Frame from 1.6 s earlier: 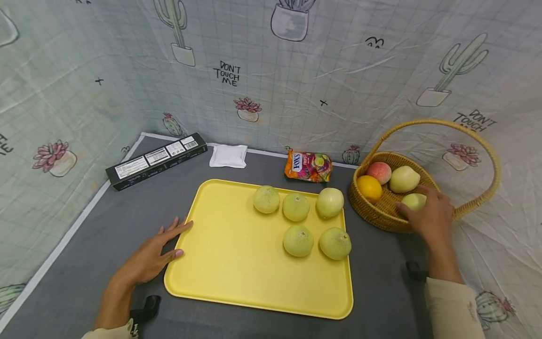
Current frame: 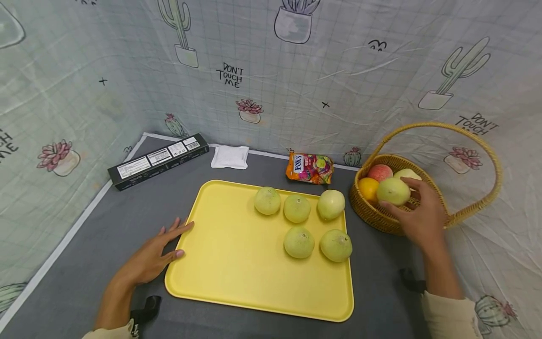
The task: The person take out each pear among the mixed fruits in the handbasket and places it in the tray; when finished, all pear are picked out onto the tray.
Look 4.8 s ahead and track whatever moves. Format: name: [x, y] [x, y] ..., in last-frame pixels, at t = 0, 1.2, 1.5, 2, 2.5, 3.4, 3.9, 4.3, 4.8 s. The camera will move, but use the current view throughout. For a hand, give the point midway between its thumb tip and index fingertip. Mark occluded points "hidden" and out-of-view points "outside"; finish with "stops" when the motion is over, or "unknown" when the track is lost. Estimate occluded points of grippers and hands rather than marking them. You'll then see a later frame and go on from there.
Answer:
light green pear: [394, 192] [324, 214] [302, 221] [275, 229] [263, 235] [267, 232] stops
right hand: [391, 191] [322, 216] [301, 224] [272, 231] [258, 236] [266, 232] [274, 225] [297, 209] [337, 194]

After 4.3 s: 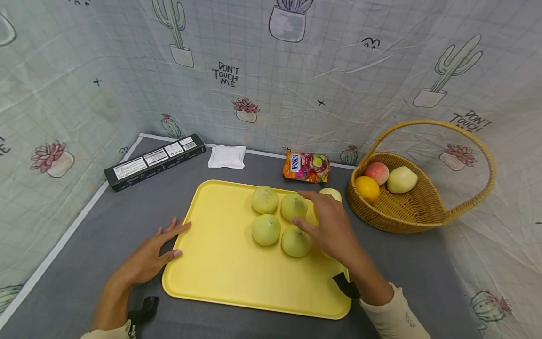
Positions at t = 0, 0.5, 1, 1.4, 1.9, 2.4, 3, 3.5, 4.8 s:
pale yellow-green pear: [401, 180] [401, 180] [401, 180] [401, 180] [402, 180] [402, 181] [402, 187] [402, 184] [364, 179]
right hand: [293, 207] [333, 192] [363, 183] [386, 176] [399, 166] [404, 172] [402, 179] [402, 176] [363, 178]

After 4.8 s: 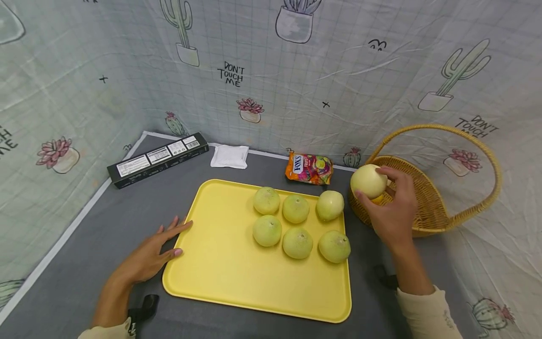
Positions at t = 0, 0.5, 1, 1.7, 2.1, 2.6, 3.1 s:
pale yellow-green pear: [368, 182] [322, 196] [269, 208] [232, 206] stops
right hand: [367, 180] [319, 197] [263, 211] [224, 204] stops

